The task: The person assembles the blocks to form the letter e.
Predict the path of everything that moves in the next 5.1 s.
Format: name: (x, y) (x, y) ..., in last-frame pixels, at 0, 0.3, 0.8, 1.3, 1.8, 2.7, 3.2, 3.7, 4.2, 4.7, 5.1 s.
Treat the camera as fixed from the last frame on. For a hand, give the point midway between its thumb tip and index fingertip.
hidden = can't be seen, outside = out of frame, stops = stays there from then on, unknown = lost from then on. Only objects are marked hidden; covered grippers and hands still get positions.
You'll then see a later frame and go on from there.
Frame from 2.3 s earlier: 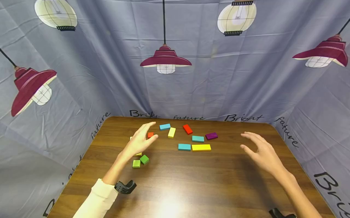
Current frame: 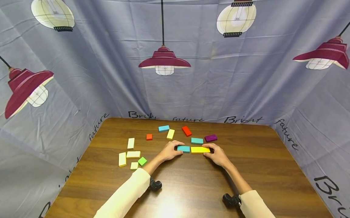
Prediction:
light blue rectangular block: (183, 149) (183, 149) (183, 155) (183, 157) (183, 158) (182, 158) (181, 157) (181, 158) (177, 156) stops
long yellow block: (200, 150) (200, 150) (200, 150) (200, 150) (201, 153) (199, 158) stops
left hand: (187, 149) (187, 150) (187, 156) (187, 159) (188, 159) (187, 159) (187, 159) (187, 159) (187, 157) (190, 162) (192, 165)
right hand: (207, 150) (206, 151) (206, 151) (207, 151) (208, 154) (206, 159) stops

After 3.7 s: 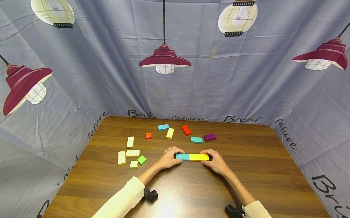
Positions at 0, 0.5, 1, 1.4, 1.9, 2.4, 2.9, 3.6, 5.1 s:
purple rectangular block: (210, 137) (210, 137) (210, 137) (210, 137) (210, 137) (210, 137) (210, 137) (210, 138) (207, 146)
right hand: (204, 159) (204, 159) (204, 158) (204, 159) (204, 157) (213, 143) (217, 134) (213, 138) (211, 147)

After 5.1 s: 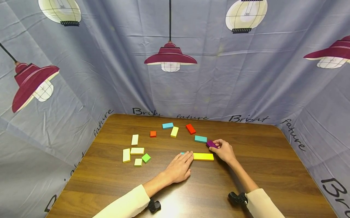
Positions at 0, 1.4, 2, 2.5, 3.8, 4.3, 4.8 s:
right hand: (216, 146) (214, 148) (214, 149) (214, 149) (206, 138) (204, 139) (204, 140)

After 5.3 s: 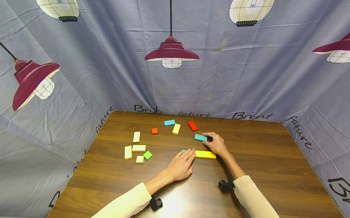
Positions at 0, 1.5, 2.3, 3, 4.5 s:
right hand: (206, 138) (207, 139) (207, 138) (207, 139) (198, 128)

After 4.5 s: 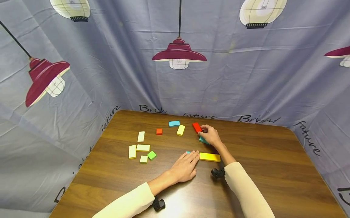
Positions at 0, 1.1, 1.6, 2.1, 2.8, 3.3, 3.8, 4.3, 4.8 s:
red rectangular block: (197, 128) (196, 130) (193, 132) (192, 135) stops
right hand: (203, 130) (201, 131) (199, 133) (198, 135) (199, 136) (199, 137) (199, 137) (199, 136) (209, 130)

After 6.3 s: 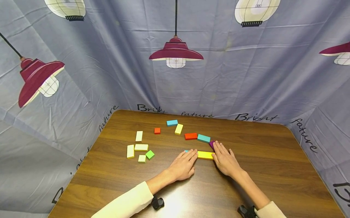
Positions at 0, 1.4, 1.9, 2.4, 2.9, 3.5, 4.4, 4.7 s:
pale yellow rectangular block: (179, 129) (179, 129) (178, 132) (179, 142) (181, 141) (181, 140) stops
left hand: (200, 161) (183, 129) (181, 134) (183, 143) (185, 142) (185, 141) stops

